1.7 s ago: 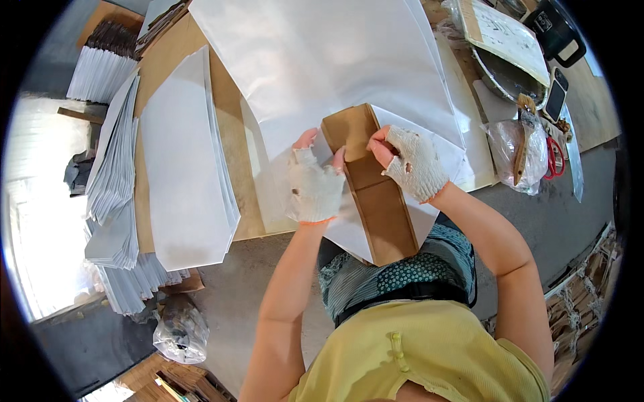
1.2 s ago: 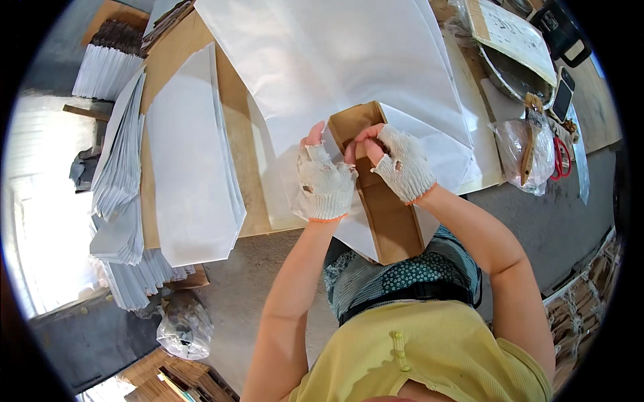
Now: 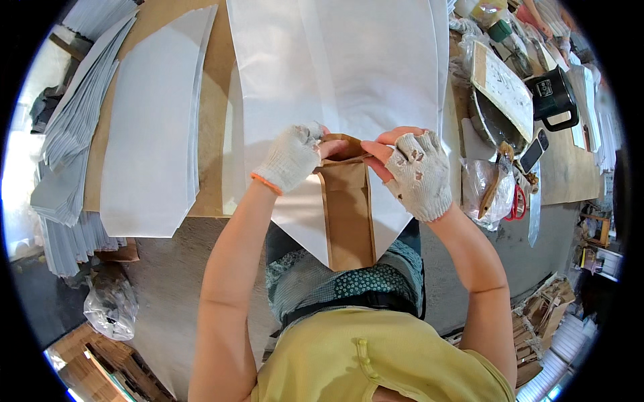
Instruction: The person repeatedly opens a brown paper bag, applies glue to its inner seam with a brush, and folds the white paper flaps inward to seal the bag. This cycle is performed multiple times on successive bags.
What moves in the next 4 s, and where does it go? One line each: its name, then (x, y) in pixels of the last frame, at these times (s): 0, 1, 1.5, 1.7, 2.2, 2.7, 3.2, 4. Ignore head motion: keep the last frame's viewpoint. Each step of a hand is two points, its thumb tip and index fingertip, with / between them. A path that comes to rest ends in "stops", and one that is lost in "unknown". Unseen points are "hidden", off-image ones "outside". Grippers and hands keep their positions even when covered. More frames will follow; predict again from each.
white paper bag with brown lining: (340, 116) (341, 125) (342, 122) (340, 123) (355, 115) (346, 133) (344, 145) (354, 106)
wooden-handled glue brush: (494, 183) (494, 183) (494, 183) (494, 183) (494, 183) (494, 183) (494, 183) (533, 147)
left hand: (342, 146)/(329, 145) (338, 144)/(329, 143) (346, 156)/(343, 150) (349, 142)/(337, 147) (350, 168)/(342, 159) (292, 219)/(320, 174) (322, 223)/(317, 199) (299, 218)/(301, 190)
right hand: (377, 164)/(370, 147) (376, 161)/(386, 142) (396, 154)/(391, 148) (383, 161)/(381, 152) (400, 207)/(403, 199) (414, 195)/(407, 176) (390, 189)/(400, 177) (519, 142)/(521, 144)

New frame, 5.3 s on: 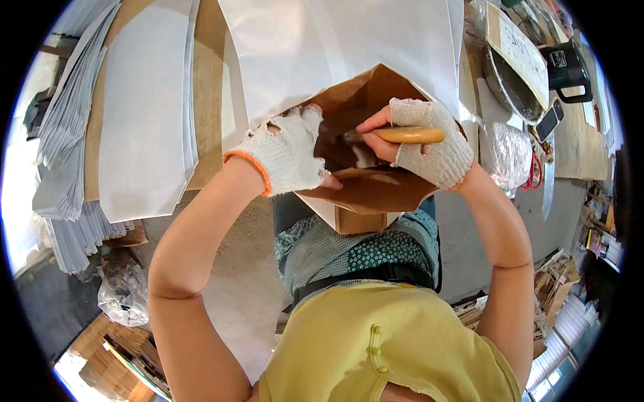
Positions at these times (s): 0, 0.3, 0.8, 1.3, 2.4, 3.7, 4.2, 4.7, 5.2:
white paper bag with brown lining: (347, 78) (361, 74) (367, 86) (366, 70) (347, 73) (349, 70) (347, 62) (344, 58) (338, 74)
wooden-handled glue brush: (392, 136) (461, 136) (430, 163) (433, 62) (382, 121) (398, 147) (341, 164) (390, 116) (391, 97)
left hand: (325, 169)/(309, 121) (363, 141)/(344, 120) (338, 116)/(326, 110) (352, 97)/(348, 91) (318, 145)/(293, 111) (327, 126)/(326, 111) (336, 104)/(320, 98) (325, 105)/(317, 101) (327, 135)/(285, 96)
right hand: (379, 139)/(377, 132) (449, 134)/(451, 127) (418, 161)/(425, 158) (462, 78)/(446, 65) (413, 102)/(389, 94) (391, 185)/(393, 172) (345, 168)/(335, 151) (419, 107)/(395, 110) (404, 114)/(383, 95)

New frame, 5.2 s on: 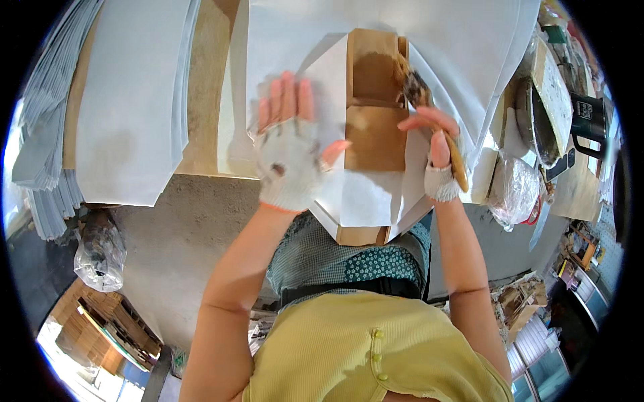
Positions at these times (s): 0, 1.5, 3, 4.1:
white paper bag with brown lining: (374, 70) (379, 92) (377, 46) (379, 55)
wooden-handled glue brush: (427, 111) (409, 220) (373, 107) (532, 183)
left hand: (345, 136)/(304, 82) (320, 95)/(327, 59) (321, 132)/(314, 99) (306, 109)/(298, 96)
right hand: (440, 136)/(418, 105) (409, 234)/(414, 228) (354, 98)/(364, 97) (442, 112)/(440, 94)

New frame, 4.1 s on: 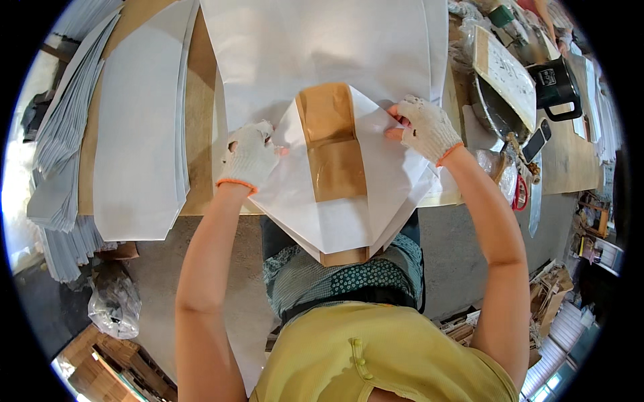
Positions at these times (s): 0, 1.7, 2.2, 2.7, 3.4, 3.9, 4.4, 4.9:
white paper bag with brown lining: (330, 95) (324, 125) (325, 114) (329, 107) (312, 51) (120, 149) (136, 136) (136, 136)
white paper bag with brown lining: (345, 257) (345, 257) (345, 257) (345, 257) (345, 257) (345, 257) (336, 92) (335, 123)
left hand: (281, 154)/(273, 144) (357, 186)/(351, 148) (321, 191)/(314, 152) (342, 192)/(330, 147) (321, 160)/(327, 137) (116, 214)/(115, 214) (282, 150)/(274, 130) (319, 211)/(308, 160)
right hand: (395, 130)/(391, 115) (365, 149)/(369, 137) (344, 180)/(340, 144) (338, 182)/(333, 148) (477, 121)/(466, 103) (453, 125)/(452, 105) (398, 147)/(390, 115) (374, 204)/(359, 159)

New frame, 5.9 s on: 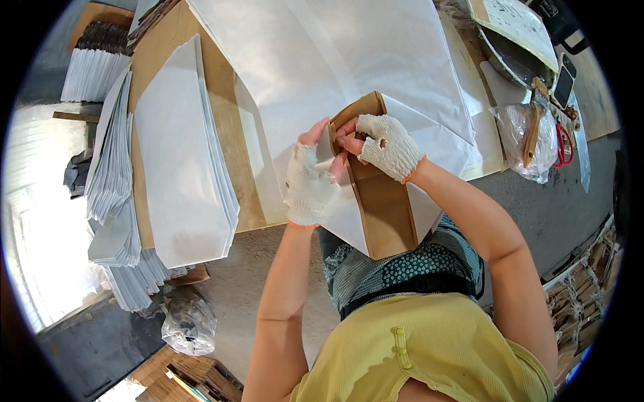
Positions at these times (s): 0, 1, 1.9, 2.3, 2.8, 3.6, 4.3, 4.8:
white paper bag with brown lining: (347, 100) (348, 102) (351, 105) (352, 108) (352, 109) (363, 98) (367, 121) (368, 111)
left hand: (342, 156)/(328, 122) (313, 136)/(311, 113) (356, 125)/(341, 128) (355, 126)/(341, 128) (372, 138)/(369, 131) (336, 188)/(334, 179) (348, 190)/(342, 175) (355, 189)/(348, 160)
right hand: (344, 141)/(343, 139) (336, 172)/(346, 162) (397, 131)/(403, 112) (404, 128)/(401, 108) (413, 130)/(406, 121) (416, 165)/(417, 154) (443, 155)/(444, 148) (442, 198)/(433, 183)

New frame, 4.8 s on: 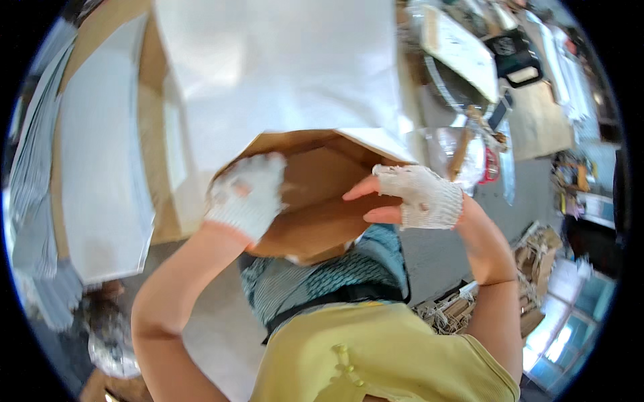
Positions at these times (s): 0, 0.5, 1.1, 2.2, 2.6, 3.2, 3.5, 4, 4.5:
white paper bag with brown lining: (297, 121) (293, 83) (292, 82) (294, 106) (299, 111) (281, 114) (281, 124) (282, 114) (285, 117)
wooden-handled glue brush: (464, 144) (497, 115) (480, 109) (358, 178) (380, 178) (330, 105) (307, 105) (335, 133) (335, 164)
left hand: (276, 200)/(271, 170) (258, 204)/(249, 189) (271, 222)/(277, 202) (288, 155)/(272, 149) (281, 152)/(268, 146) (269, 147)/(261, 107) (299, 150)/(257, 116) (266, 196)/(234, 151) (283, 213)/(284, 192)
right hand: (370, 211)/(360, 196) (484, 114)/(488, 109) (487, 103)/(482, 103) (350, 164)/(350, 165) (377, 174)/(381, 169) (359, 100)/(340, 92) (332, 95)/(312, 90) (359, 118)/(334, 117) (347, 126)/(324, 142)

